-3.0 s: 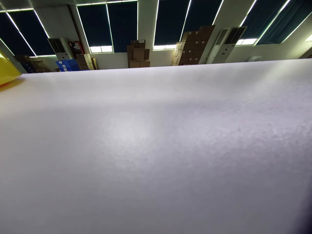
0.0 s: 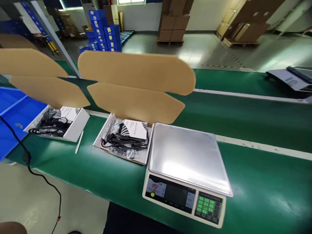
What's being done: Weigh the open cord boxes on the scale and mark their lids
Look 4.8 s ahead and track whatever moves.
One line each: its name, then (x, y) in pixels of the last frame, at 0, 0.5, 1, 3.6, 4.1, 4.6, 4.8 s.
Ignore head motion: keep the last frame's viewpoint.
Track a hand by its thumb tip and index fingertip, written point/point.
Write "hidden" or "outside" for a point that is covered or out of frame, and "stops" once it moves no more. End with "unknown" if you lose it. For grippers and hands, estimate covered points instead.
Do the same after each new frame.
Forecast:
white marking pen: (79, 142) (79, 141) (97, 166) hidden hidden outside outside
open white cord box with brown lid: (128, 129) (128, 129) (128, 129) hidden (188, 137) (197, 142) (197, 142)

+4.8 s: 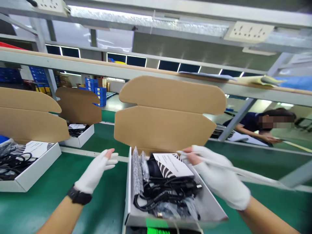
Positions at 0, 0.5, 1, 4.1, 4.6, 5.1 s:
white marking pen: (229, 168) (143, 157) (142, 157) hidden hidden hidden
open white cord box with brown lid: (163, 166) (155, 162) (154, 161) hidden hidden hidden
open white cord box with brown lid: (77, 127) (77, 127) (77, 127) (130, 137) (147, 129) (164, 177)
left hand: (110, 150)/(114, 150) (124, 135)/(123, 149) (125, 135)/(122, 150) (113, 141)/(114, 142) (124, 133)/(126, 135) (119, 198)/(122, 202)
right hand: (190, 154)/(185, 153) (132, 147)/(135, 151) (131, 146)/(135, 152) unknown

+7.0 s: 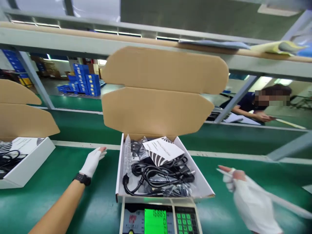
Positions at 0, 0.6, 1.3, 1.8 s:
white marking pen: (261, 191) (129, 139) stops
left hand: (104, 145)/(106, 145) (111, 123)/(117, 135) stops
right hand: (229, 171)/(217, 169) (122, 137)/(124, 138) (122, 136)/(127, 139) (122, 134)/(127, 138)

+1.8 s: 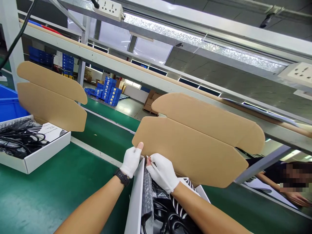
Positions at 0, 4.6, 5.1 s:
open white cord box with brown lid: (32, 133) (22, 174) (80, 171)
right hand: (149, 159)/(151, 165) (47, 232)/(57, 207) outside

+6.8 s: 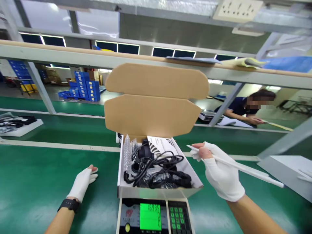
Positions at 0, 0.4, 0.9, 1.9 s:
white marking pen: (234, 165) (129, 134) (128, 138) (129, 138)
open white cord box with brown lid: (154, 151) (150, 151) (145, 149) (146, 148)
left hand: (92, 165)/(96, 168) (116, 126)/(119, 134) (116, 125)/(119, 137) (116, 125)/(120, 137)
right hand: (199, 148)/(192, 145) (121, 135)/(125, 137) (123, 136)/(126, 139) (124, 136)/(129, 140)

